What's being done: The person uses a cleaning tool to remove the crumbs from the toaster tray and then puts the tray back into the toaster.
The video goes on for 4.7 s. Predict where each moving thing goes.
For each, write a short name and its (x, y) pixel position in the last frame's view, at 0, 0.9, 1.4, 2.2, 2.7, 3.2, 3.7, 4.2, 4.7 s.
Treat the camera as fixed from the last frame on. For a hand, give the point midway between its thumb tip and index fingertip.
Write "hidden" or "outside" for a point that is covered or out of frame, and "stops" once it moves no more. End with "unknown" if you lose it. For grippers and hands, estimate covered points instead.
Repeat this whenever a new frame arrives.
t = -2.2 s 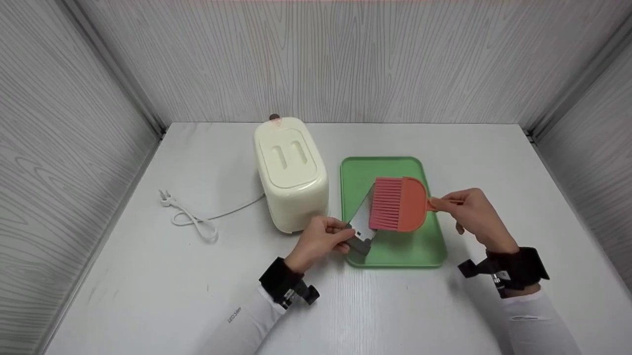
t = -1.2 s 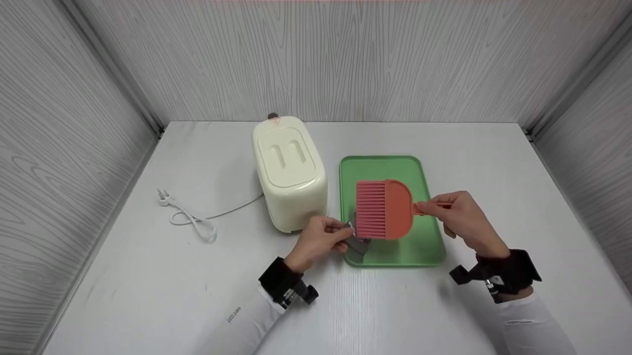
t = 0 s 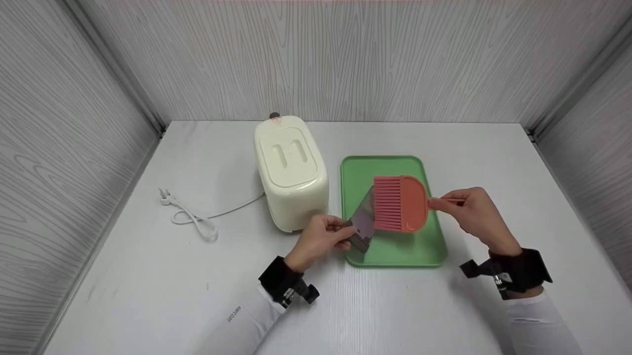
orange hand brush with pink bristles: (401, 204) (392, 206) (385, 216) (397, 208) (405, 201) (414, 189) (400, 188) (392, 198) (398, 197)
gray metal crumb tray: (364, 220) (359, 226) (357, 232) (362, 224) stops
right hand: (426, 199) (421, 204) (413, 214) (421, 207) (427, 199) (437, 188) (426, 189) (417, 195) (423, 194)

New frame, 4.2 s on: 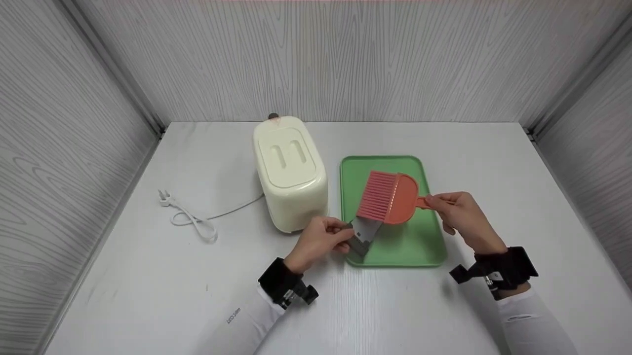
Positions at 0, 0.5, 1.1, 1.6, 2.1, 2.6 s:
orange hand brush with pink bristles: (391, 198) (397, 197) (409, 196) (417, 186) (399, 193) (386, 204)
right hand: (416, 195) (422, 194) (434, 193) (444, 185) (428, 191) (412, 199)

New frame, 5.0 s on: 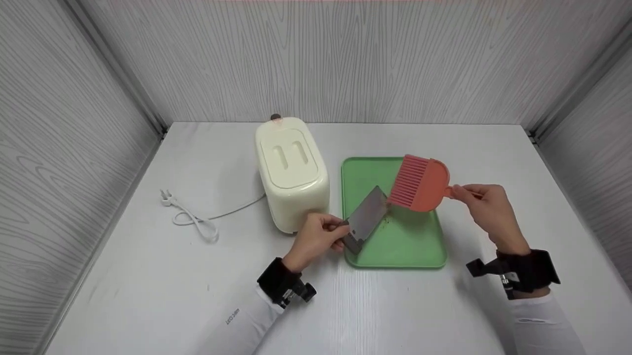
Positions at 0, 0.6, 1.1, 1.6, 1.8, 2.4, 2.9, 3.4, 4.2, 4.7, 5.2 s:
orange hand brush with pink bristles: (421, 183) (407, 175) (406, 179) (409, 186) (411, 189) (418, 191) (417, 181) (394, 192) (395, 195) (402, 192) (412, 186)
right hand: (447, 184) (431, 175) (427, 179) (430, 185) (431, 188) (441, 187) (445, 182) (422, 189) (422, 193) (428, 191) (439, 185)

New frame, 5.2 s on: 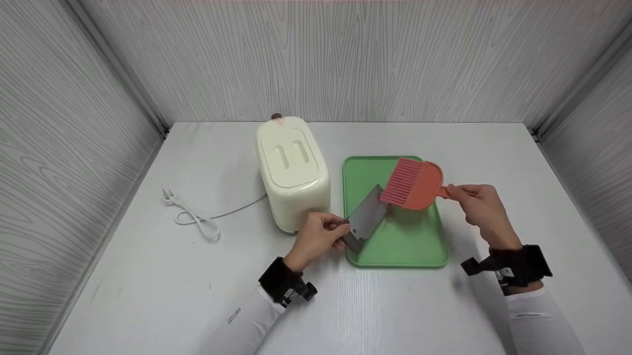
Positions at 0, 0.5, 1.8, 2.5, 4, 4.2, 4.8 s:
orange hand brush with pink bristles: (414, 184) (397, 183) (407, 181) (414, 182) (417, 190) (412, 195) (386, 212)
gray metal crumb tray: (366, 217) (368, 220) (370, 220) (368, 218) (365, 215) (364, 215) (353, 227)
right hand: (440, 183) (426, 186) (432, 184) (438, 183) (443, 190) (438, 196) (414, 211)

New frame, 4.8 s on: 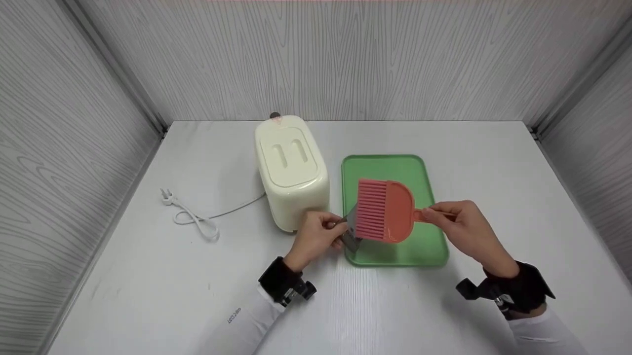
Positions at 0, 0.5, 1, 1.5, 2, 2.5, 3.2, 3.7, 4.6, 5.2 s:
orange hand brush with pink bristles: (385, 211) (386, 215) (394, 211) (398, 207) (403, 202) (407, 199) (415, 190) (417, 177) (402, 181) (404, 187)
gray metal crumb tray: (353, 226) (353, 224) (359, 220) (360, 219) (362, 217) stops
right hand: (413, 210) (412, 213) (417, 210) (419, 208) (423, 204) (426, 202) (432, 196) (437, 187) (425, 191) (424, 195)

